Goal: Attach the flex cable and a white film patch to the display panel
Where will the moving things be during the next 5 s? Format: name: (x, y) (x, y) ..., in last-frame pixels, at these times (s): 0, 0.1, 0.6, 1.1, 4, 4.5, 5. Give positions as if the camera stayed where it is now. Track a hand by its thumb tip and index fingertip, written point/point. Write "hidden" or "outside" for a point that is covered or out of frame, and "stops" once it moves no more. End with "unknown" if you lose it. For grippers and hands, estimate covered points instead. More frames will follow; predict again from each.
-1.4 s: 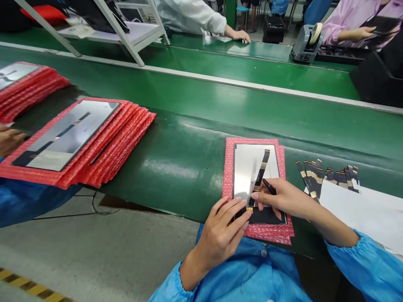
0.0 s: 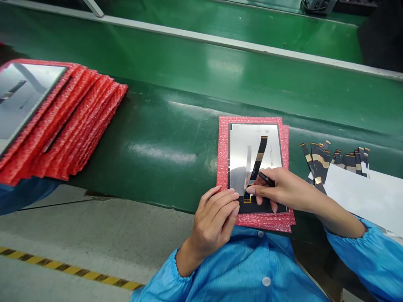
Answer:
black flex cable: (258, 161) (258, 161) (257, 160) (255, 162) (273, 173) stops
black tweezers: (266, 180) (266, 180) (264, 179) (263, 178) hidden hidden outside
white backing sheet: (364, 195) (364, 195) (364, 195) (364, 195) (374, 211) outside (402, 212)
left hand: (235, 210)/(241, 206) (235, 210)/(241, 206) (244, 213)/(250, 199) (242, 214)/(247, 203) (318, 249)/(323, 258) (338, 265)/(345, 265) (366, 277)/(390, 278)
right hand: (254, 194)/(254, 195) (254, 194)/(254, 196) (252, 191)/(255, 195) (250, 188)/(253, 193) (381, 202)/(382, 186) outside outside

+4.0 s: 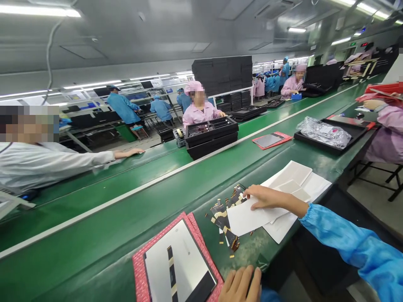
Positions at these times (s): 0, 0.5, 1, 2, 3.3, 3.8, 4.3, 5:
black tweezers: hidden hidden (303, 174) (324, 170) (285, 191) (287, 193) (297, 204) (281, 220)
white film patch: hidden hidden (279, 220) (270, 209) (270, 209) (270, 210) (271, 210) (244, 227)
white backing sheet: (258, 214) (279, 186) (279, 194) (281, 188) (285, 191) stops
left hand: (258, 283)/(266, 286) (265, 281)/(267, 275) (279, 268)/(281, 252) (267, 199)/(266, 191) (265, 202)/(270, 196) (264, 202)/(270, 195) (264, 202)/(270, 195) (233, 221)/(233, 222)
right hand: (252, 209)/(244, 201) (271, 162)/(270, 162) (292, 171)/(295, 167) (319, 165)/(315, 163) (278, 193)/(277, 197) (279, 198)/(286, 204) (288, 207)/(288, 207) (269, 224)/(269, 228)

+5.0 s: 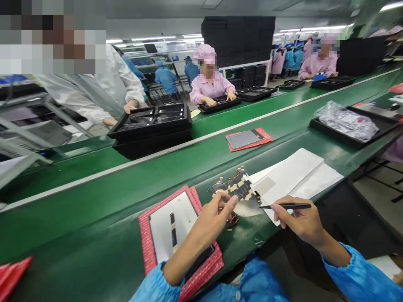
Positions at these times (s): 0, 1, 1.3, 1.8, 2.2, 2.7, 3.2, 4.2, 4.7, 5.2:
black tweezers: (286, 206) (224, 231) (225, 233) (224, 233) (224, 232) (224, 232) (224, 232) (222, 232) stops
white film patch: (247, 208) (187, 252) (188, 251) (189, 249) stops
left hand: (235, 200)/(234, 201) (183, 274)/(184, 287) (185, 273)/(185, 286) (186, 272)/(186, 282) (185, 272)/(185, 282) (185, 272)/(184, 281) (186, 270)/(185, 279) stops
right hand: (273, 208)/(272, 212) (215, 236)/(217, 246) (216, 238)/(216, 245) (215, 238)/(215, 246) (215, 239)/(214, 245) (215, 239)/(214, 245) (215, 240)/(213, 244) (214, 239)/(211, 240) (214, 238)/(212, 242) (214, 241)/(208, 232)

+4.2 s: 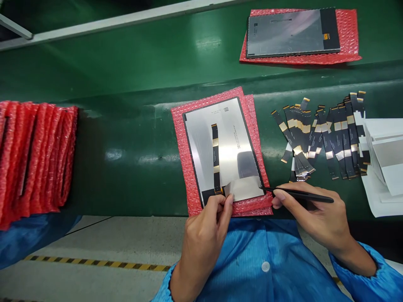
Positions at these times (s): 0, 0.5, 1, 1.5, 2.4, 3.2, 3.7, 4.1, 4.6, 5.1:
black tweezers: (298, 194) (300, 193) (299, 196) (300, 197) (300, 197) (299, 197) (300, 198) (311, 199) (319, 197) (292, 194)
left hand: (234, 203)/(228, 205) (234, 205)/(228, 204) (235, 205)/(228, 204) (235, 204)/(228, 205) (236, 204)/(227, 205) (233, 206)/(232, 198) (255, 213)/(259, 199) (258, 212)/(262, 196) (259, 206)/(260, 185) (252, 205)/(259, 188)
right hand: (280, 193)/(274, 191) (280, 191)/(274, 193) (279, 195)/(275, 182) (281, 196)/(275, 188) (278, 197)/(275, 188) (277, 198)/(275, 190) (278, 198)/(275, 189) (284, 196)/(283, 185) (295, 194)/(293, 180) (284, 200)/(268, 190)

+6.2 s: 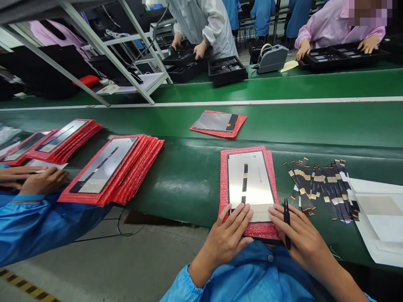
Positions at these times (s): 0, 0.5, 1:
black tweezers: (286, 221) (285, 226) (276, 220)
left hand: (252, 241)/(254, 222) (249, 244)/(253, 220) (223, 176)/(223, 176)
right hand: (291, 236)/(270, 218) (287, 236)/(266, 222) (282, 229)/(260, 218)

